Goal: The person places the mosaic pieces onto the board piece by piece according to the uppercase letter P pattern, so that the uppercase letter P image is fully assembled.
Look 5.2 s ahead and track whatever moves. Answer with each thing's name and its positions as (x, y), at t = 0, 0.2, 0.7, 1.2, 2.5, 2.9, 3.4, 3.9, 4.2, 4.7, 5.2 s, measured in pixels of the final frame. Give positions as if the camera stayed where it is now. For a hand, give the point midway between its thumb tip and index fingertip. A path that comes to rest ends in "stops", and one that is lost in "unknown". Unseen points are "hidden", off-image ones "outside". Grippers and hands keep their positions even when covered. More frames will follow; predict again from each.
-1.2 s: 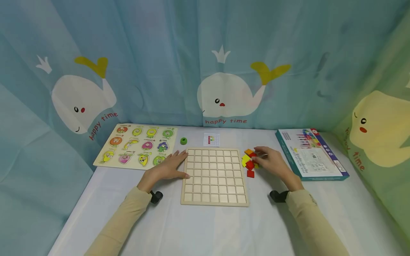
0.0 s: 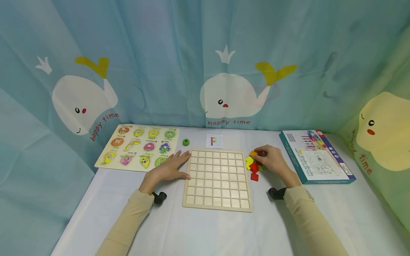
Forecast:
orange square tile: (253, 154) (253, 154) (246, 153) (235, 153) (217, 161) stops
right hand: (261, 155) (261, 155) (255, 155) (244, 154) (224, 163) (224, 165) (230, 162) (242, 159) (254, 156) (264, 156) (263, 158)

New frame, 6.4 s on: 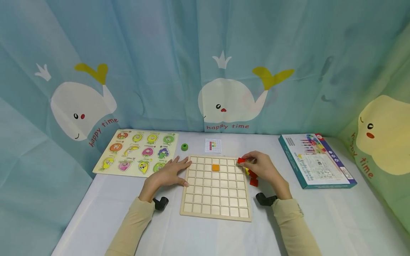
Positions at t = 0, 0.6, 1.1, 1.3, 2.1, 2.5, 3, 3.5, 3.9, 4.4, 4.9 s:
red square tile: (241, 161) (226, 163) (216, 166) (212, 165) (208, 166) stops
right hand: (250, 162) (236, 165) (225, 167) (221, 167) (216, 168) (226, 165) (241, 161) (254, 159) (262, 163) (264, 168) (265, 169)

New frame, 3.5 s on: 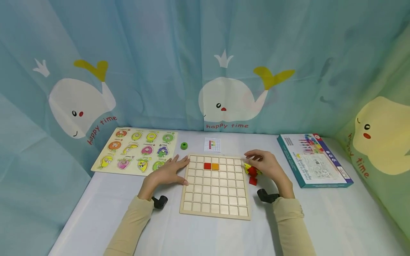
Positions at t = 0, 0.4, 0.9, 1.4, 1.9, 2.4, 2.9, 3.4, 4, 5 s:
red square tile: hidden hidden (256, 166) (256, 166) (253, 163) (241, 162) (227, 165) (214, 167) (208, 172) (207, 173)
right hand: (254, 158) (261, 162) (263, 167) (264, 168) (260, 164) (248, 164) (235, 166) (222, 169) (214, 174) (227, 170)

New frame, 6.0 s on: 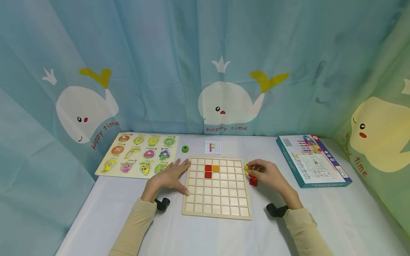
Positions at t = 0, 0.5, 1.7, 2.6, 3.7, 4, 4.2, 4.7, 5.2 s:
red square tile: (251, 172) (251, 172) (248, 171) (227, 172) (208, 182) stops
right hand: (255, 169) (258, 172) (255, 171) (234, 173) (215, 183) (215, 183) (216, 183) (228, 177) (245, 168)

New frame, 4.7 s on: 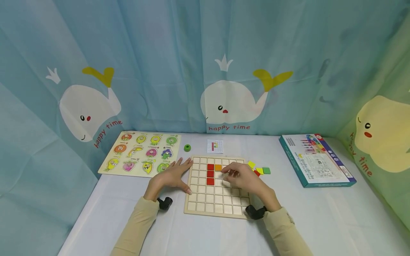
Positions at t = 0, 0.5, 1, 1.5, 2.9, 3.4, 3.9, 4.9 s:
red square tile: (257, 173) (257, 173) (257, 173) (255, 173) (250, 173) (234, 175) (222, 180) (210, 189)
right hand: (230, 177) (248, 168) (259, 168) (263, 172) (257, 169) (243, 173) (232, 180) (220, 190)

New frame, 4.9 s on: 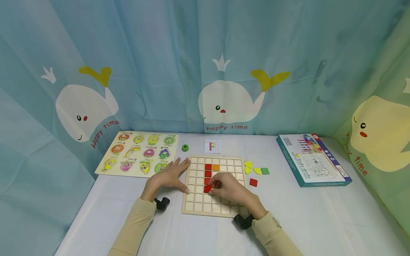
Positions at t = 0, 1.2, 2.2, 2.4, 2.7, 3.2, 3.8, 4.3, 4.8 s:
red square tile: (253, 183) (253, 183) (253, 183) (253, 183) (253, 182) (252, 181) (255, 181) (249, 178) (235, 182)
right hand: (218, 190) (234, 175) (260, 175) (260, 178) (260, 180) (259, 182) (262, 177) (256, 175) (246, 182)

